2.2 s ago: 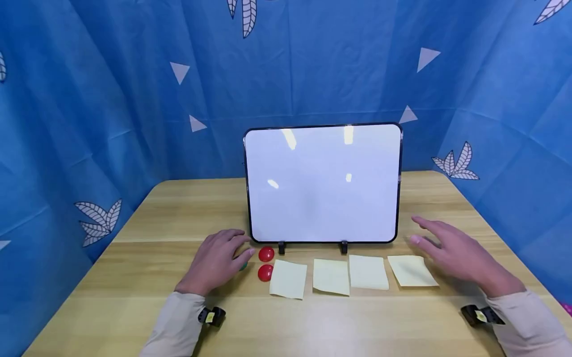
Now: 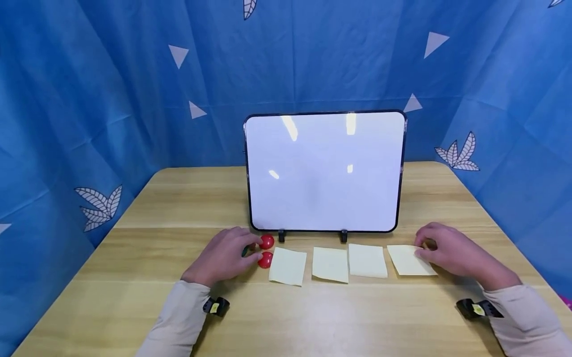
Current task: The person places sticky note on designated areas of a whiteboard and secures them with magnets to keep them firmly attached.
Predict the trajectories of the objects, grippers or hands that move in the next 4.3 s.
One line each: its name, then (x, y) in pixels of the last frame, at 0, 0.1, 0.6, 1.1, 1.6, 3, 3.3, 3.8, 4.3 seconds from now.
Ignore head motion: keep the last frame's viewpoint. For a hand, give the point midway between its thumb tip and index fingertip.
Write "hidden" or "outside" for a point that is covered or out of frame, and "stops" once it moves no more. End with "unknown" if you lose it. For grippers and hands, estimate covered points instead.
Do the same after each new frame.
pale yellow sticky note: (411, 260) (411, 260) (411, 261) (411, 261) (410, 261) (410, 259) (407, 252) (403, 251) (401, 243)
round red magnet: (265, 260) (265, 260) (265, 260) (265, 260) (265, 259) (263, 257) (264, 249) (264, 245) (264, 245)
right hand: (413, 252) (413, 252) (415, 251) (417, 250) (417, 248) (419, 246) (417, 244) (415, 240) (414, 234)

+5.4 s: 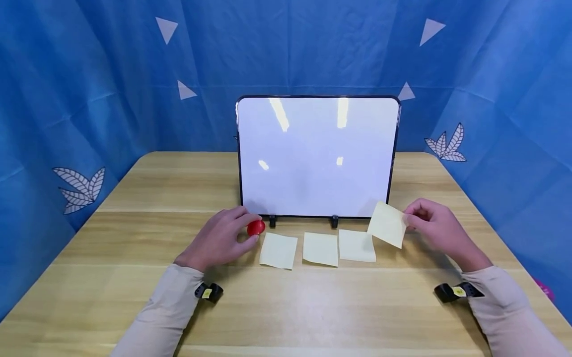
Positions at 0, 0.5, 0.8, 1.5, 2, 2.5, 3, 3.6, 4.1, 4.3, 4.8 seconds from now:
pale yellow sticky note: (387, 224) (384, 208) (380, 200) (369, 184) (366, 178) (367, 172) (376, 173) stops
round red magnet: (255, 228) (256, 228) (254, 227) (254, 227) (255, 225) (264, 222) (276, 215) (291, 196) (296, 185) (300, 182) (313, 177)
left hand: (254, 233) (253, 232) (252, 230) (251, 229) (253, 228) (263, 227) (275, 218) (290, 201) (296, 189) (301, 186) (313, 179)
right hand: (402, 217) (399, 201) (395, 192) (386, 175) (383, 168) (382, 159) (384, 155) (385, 155) stops

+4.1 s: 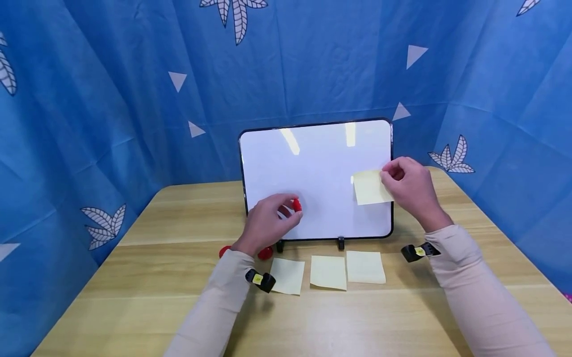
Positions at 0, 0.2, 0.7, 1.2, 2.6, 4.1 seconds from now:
round red magnet: (297, 205) (300, 202) (312, 196) (323, 192) (340, 180) (366, 172)
left hand: (297, 209) (301, 206) (313, 198) (323, 193) (340, 182) (366, 174)

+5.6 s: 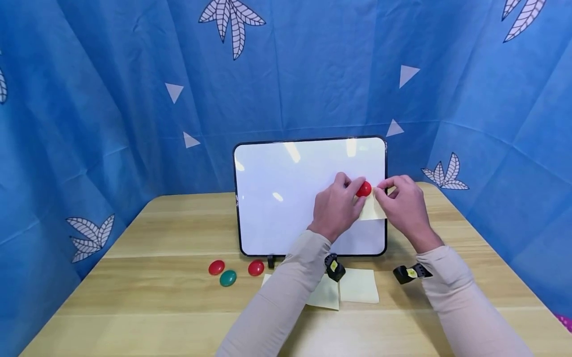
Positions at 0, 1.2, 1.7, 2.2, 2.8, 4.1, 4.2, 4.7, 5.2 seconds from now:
left hand: (362, 189) (315, 220) (302, 229) (296, 235) (291, 243) (257, 257) (255, 257) (244, 260) (245, 264)
right hand: (375, 190) (381, 186) (374, 188) (365, 196) (355, 225) (360, 268) (361, 269) (361, 273) (361, 276)

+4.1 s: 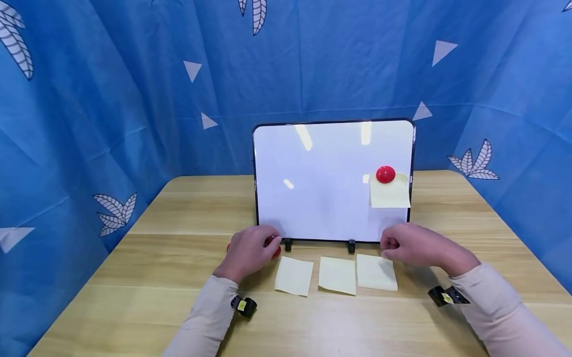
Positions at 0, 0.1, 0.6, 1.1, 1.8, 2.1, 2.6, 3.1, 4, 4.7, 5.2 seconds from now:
pale yellow sticky note: (376, 272) (376, 272) (376, 272) (376, 272) (375, 272) (375, 272) (374, 269) (372, 262) (374, 250) (370, 239) (371, 234)
round red magnet: (276, 252) (276, 252) (276, 252) (276, 252) (273, 250) (273, 250) (271, 253) (270, 252) (271, 242) (269, 234) (269, 233)
left hand: (275, 242) (274, 242) (262, 244) (264, 248) (270, 253) (271, 255) (270, 256) (269, 255) (272, 246) (270, 237) (270, 237)
right hand: (381, 257) (382, 259) (381, 262) (382, 266) (387, 267) (388, 267) (384, 258) (379, 250) (375, 237) (380, 226) (376, 223)

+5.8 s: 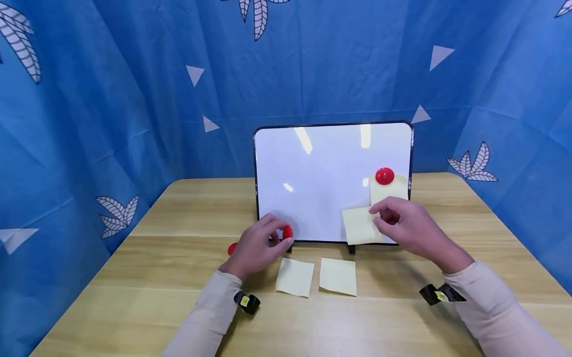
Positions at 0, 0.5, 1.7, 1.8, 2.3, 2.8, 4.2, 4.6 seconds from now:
pale yellow sticky note: (364, 225) (354, 212) (349, 193) stops
round red magnet: (287, 232) (292, 224) (311, 208) (313, 207) (318, 202) (320, 192) (335, 183) (341, 181)
left hand: (288, 239) (293, 231) (313, 209) (313, 209) (319, 205) (321, 195) (336, 184) (341, 182)
right hand: (370, 219) (361, 206) (357, 194) stops

